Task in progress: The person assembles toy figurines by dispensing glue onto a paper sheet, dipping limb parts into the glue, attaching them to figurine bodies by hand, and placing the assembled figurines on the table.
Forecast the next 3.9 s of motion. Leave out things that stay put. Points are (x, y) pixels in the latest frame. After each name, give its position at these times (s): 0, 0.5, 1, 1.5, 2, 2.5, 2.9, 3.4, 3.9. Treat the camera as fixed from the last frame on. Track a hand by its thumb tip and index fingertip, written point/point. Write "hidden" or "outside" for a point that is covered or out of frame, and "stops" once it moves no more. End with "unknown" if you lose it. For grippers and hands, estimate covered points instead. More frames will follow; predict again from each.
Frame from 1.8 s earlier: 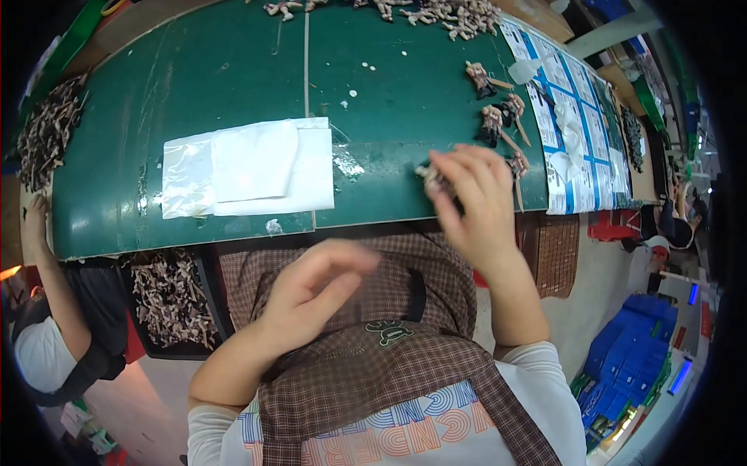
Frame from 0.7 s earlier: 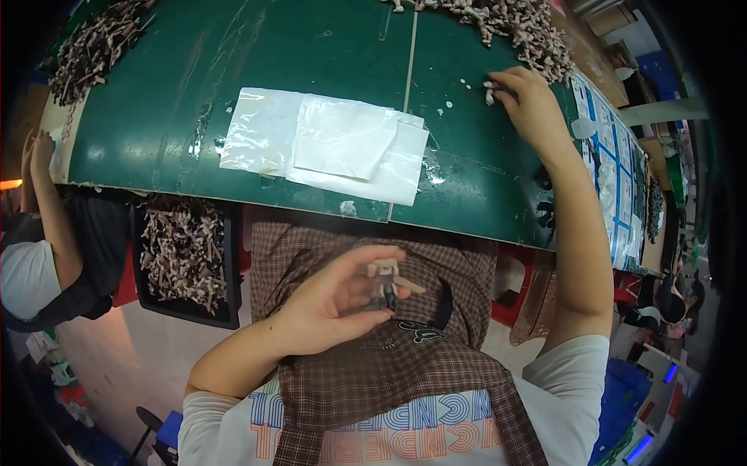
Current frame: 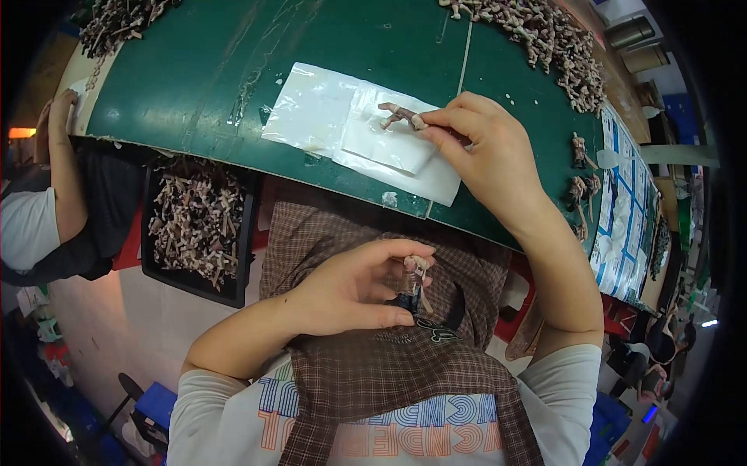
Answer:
toy figurine body with sword: (412, 281) (396, 252) (398, 233) (415, 240) (411, 260) (391, 232) (401, 236) (402, 237) (400, 269)
toy figurine limb part: (402, 115) (407, 109) (433, 259) (434, 262) (422, 287) (398, 242) (404, 243) (402, 241) (393, 260)
left hand: (402, 323)/(429, 250) (389, 295)/(401, 212) (401, 279)/(405, 193) (413, 294)/(421, 205) (395, 293)/(417, 231) (383, 236)/(390, 192) (387, 232)/(399, 196) (387, 230)/(404, 201) (378, 259)/(395, 240)
right hand: (432, 134)/(430, 122) (436, 133)/(440, 125) (452, 259)/(459, 249) (454, 266)/(459, 256) (454, 298)/(449, 277) (428, 258)/(426, 237) (415, 265)/(423, 227) (420, 259)/(423, 224) (403, 284)/(402, 245)

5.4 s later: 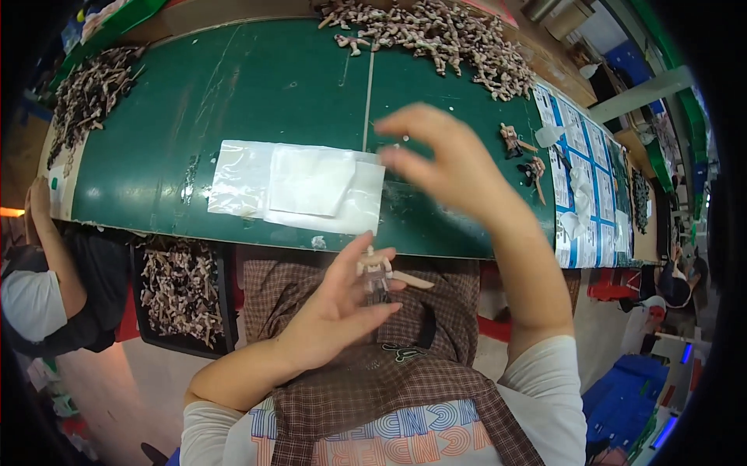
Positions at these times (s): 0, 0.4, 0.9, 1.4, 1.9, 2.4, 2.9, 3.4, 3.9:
toy figurine body with sword: (375, 276) (360, 304) (361, 307) (353, 288) (343, 295) (324, 274) (345, 276) (340, 290) (325, 268)
toy figurine limb part: hidden hidden (421, 131) (337, 163) (316, 168) (358, 192) (365, 293) (359, 310) (332, 279)
left hand: (381, 305)/(370, 234) (362, 330)/(367, 265) (354, 333)/(370, 275) (356, 319)/(354, 256) (341, 331)/(346, 260) (334, 313)/(328, 237) (353, 321)/(346, 240) (322, 315)/(340, 251) (317, 270)/(323, 228)
right hand: (388, 159)/(385, 132) (349, 46)/(340, 35) (431, 140)/(427, 123) (365, 180)/(369, 170) (341, 182)/(344, 177) (384, 216)/(380, 205) (389, 296)/(381, 284) (391, 310)/(378, 297) (362, 286)/(350, 271)

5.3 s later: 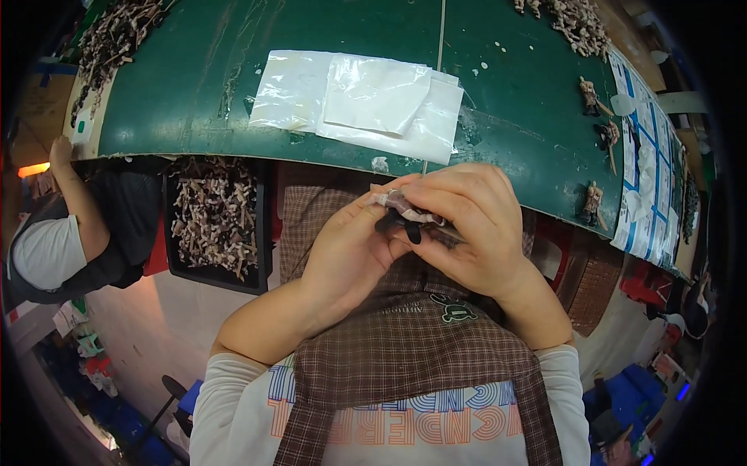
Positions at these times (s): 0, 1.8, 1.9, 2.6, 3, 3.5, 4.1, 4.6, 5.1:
toy figurine body with sword: (592, 202) (592, 202) (592, 202) (592, 202) (574, 190) (425, 253) (415, 252) (390, 244) (380, 202)
toy figurine limb part: hidden hidden hidden hidden hidden hidden (437, 57) (376, 84) (417, 98)
left hand: (378, 195)/(407, 179) (377, 210)/(407, 202) (371, 208)/(399, 199) (175, 174)/(168, 169) (389, 268)/(404, 263) (424, 287)/(438, 212) (417, 288)/(435, 225) (392, 284)/(409, 206) (391, 249)/(387, 159)
right hand: (418, 228)/(416, 190) (411, 242)/(395, 200) (409, 239)/(392, 191) (502, 221)/(513, 198) (560, 214)/(583, 169) (537, 14)/(543, 6) (463, 82)/(459, 69) (409, 101)/(412, 92) (444, 125)/(445, 109)

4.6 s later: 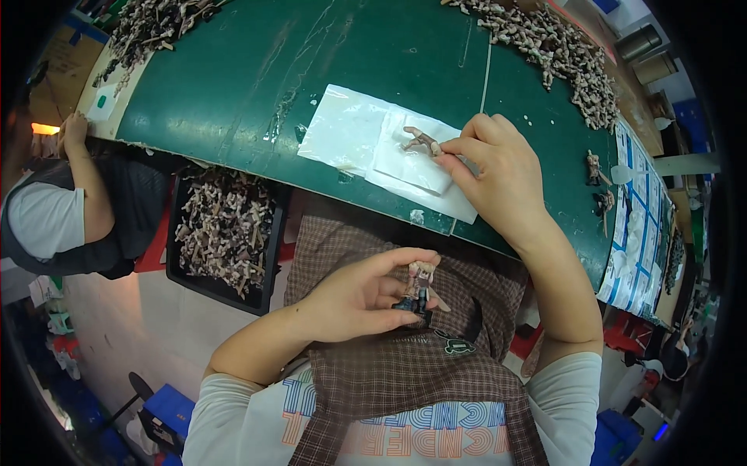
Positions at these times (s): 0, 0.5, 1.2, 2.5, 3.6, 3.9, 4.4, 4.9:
toy figurine body with sword: (419, 287) (418, 250) (443, 254) (425, 246) (429, 245) (425, 245) (426, 268) (425, 275)
toy figurine limb part: (421, 140) (461, 164) (461, 274) (423, 257) (428, 250) (423, 243) (427, 260) (426, 265)
left hand: (415, 321)/(434, 255) (419, 291)/(424, 211) (440, 305)/(452, 219) (400, 236)/(421, 207) (408, 241)/(419, 208) (401, 237)/(417, 215) (404, 243)/(425, 245) (403, 254)/(423, 255)
right hand: (447, 161)/(451, 153) (478, 190)/(482, 178) (479, 282)/(486, 270) (446, 272)/(448, 246) (440, 261)/(442, 235) (436, 261)/(440, 233) (436, 276)/(436, 247) (434, 283)/(428, 262)

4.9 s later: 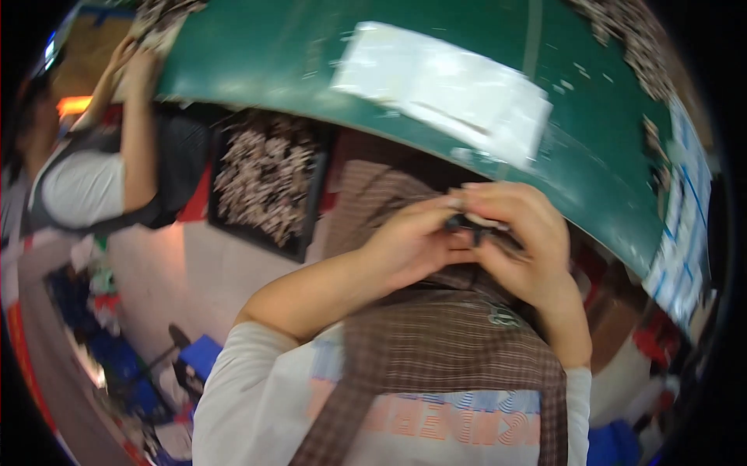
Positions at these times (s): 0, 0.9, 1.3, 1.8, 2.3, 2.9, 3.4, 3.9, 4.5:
toy figurine body with sword: (661, 178) (661, 178) (658, 181) (513, 212) (468, 237) (475, 240) (466, 205) (489, 195) (497, 204)
toy figurine limb part: hidden hidden hidden hidden (607, 57) (476, 79) (479, 69) (497, 232) (500, 235)
left hand: (449, 199)/(470, 202) (218, 132)/(222, 128) (458, 248)/(459, 242) (505, 221)/(505, 166) (458, 274)/(485, 213) (464, 286)/(490, 216) (461, 253)/(477, 169) (482, 255)/(494, 158) (488, 263)/(502, 168)
right hand: (480, 234)/(475, 207) (567, 216)/(579, 207) (645, 187)/(672, 181) (560, 176)/(577, 123) (601, 62)/(609, 68) (503, 100)/(507, 90) (505, 93)/(512, 87) (517, 241)/(524, 227) (525, 249)/(529, 234)

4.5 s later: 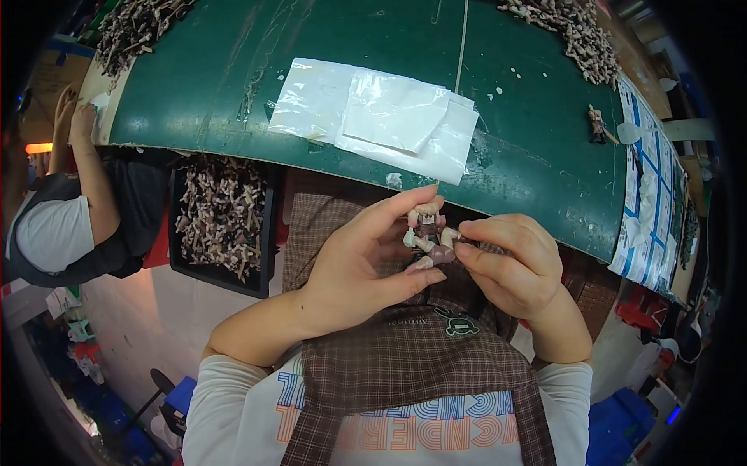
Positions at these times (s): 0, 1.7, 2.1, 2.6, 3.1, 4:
toy figurine body with sword: (425, 225) (420, 224) (343, 246) (174, 210) hidden hidden
toy figurine body with sword: (596, 125) (596, 125) (596, 125) (596, 125) (596, 125) (399, 248)
toy figurine limb part: (437, 252) (409, 225) (350, 236) (177, 204) hidden hidden
left hand: (430, 280)/(431, 186) (389, 207)/(420, 190) (356, 245)/(360, 215) (176, 207)/(168, 208) (307, 243)/(278, 214) (411, 280)/(419, 213)
right hand: (466, 261)/(466, 247) (423, 253)/(428, 214) (408, 294)/(425, 224) (443, 251)/(441, 233) (593, 146)/(614, 113) (585, 89)/(585, 81)

